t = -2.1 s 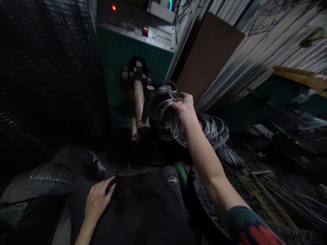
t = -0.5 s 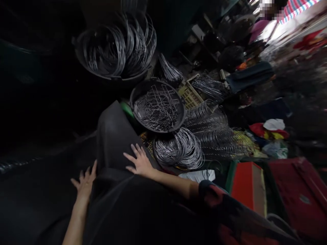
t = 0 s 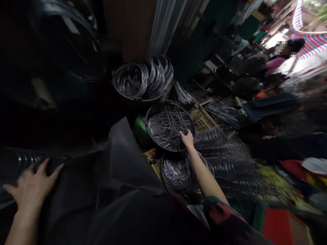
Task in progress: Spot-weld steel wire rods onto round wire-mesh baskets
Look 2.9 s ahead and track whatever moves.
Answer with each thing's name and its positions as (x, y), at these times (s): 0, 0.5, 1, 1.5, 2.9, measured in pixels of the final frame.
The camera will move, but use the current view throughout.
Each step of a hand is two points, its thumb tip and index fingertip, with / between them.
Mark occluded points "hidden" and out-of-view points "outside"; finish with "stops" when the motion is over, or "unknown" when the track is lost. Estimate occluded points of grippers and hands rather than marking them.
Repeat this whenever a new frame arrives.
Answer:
round wire-mesh basket: (175, 124) (159, 124) (90, 169) (81, 167) (82, 163)
single steel wire ring: hidden hidden hidden (48, 47) (77, 167)
right hand: (180, 131)/(184, 129) (177, 127)/(179, 126) (58, 45)/(57, 44) (46, 15)/(47, 21) (105, 143)/(106, 135)

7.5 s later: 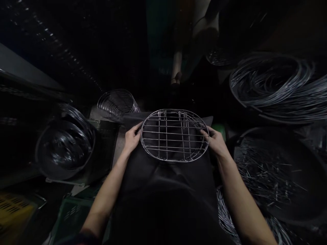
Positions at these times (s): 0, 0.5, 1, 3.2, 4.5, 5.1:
round wire-mesh basket: (175, 135) (175, 135) (174, 133) (178, 131) (179, 130) (183, 102)
short steel wire rod: hidden hidden hidden hidden (179, 130) (181, 100)
left hand: (143, 129)/(142, 121) (145, 126)/(145, 120) (138, 127)/(138, 118) (162, 141)/(166, 116) (166, 142)/(171, 125) (171, 117)/(173, 92)
right hand: (199, 129)/(198, 124) (198, 131)/(197, 126) (209, 132)/(204, 127) (257, 146)/(254, 143) (179, 144)/(174, 137) (183, 115)/(178, 110)

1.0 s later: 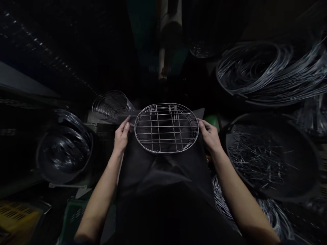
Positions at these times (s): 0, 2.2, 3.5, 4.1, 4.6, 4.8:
round wire-mesh basket: (166, 128) (169, 125) (169, 125) (169, 97) (167, 90) (166, 93)
short steel wire rod: hidden hidden (168, 123) (165, 95) (164, 85) (165, 85)
left hand: (131, 124)/(130, 117) (154, 136)/(154, 111) (157, 136)/(160, 119) (159, 112)/(158, 89) (155, 103)/(156, 80) (156, 103)/(156, 80)
right hand: (197, 123)/(193, 119) (247, 133)/(245, 131) (169, 137)/(164, 131) (168, 108)/(164, 105) (167, 99)/(161, 96) (167, 99)/(161, 96)

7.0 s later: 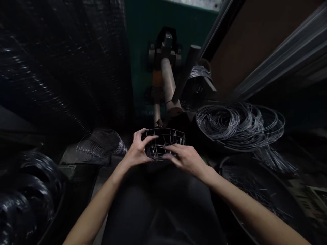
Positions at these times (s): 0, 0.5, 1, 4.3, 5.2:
round wire-mesh basket: (163, 144) (165, 140) (165, 140) (172, 154) (162, 150)
left hand: (157, 159)/(157, 137) (160, 156)/(158, 133) (159, 153)/(157, 129) (168, 161)/(161, 138) (156, 163)/(157, 141)
right hand: (164, 155)/(162, 149) (171, 151)/(163, 145) (172, 148)/(161, 142) (206, 189)/(205, 189) (170, 162)/(165, 154)

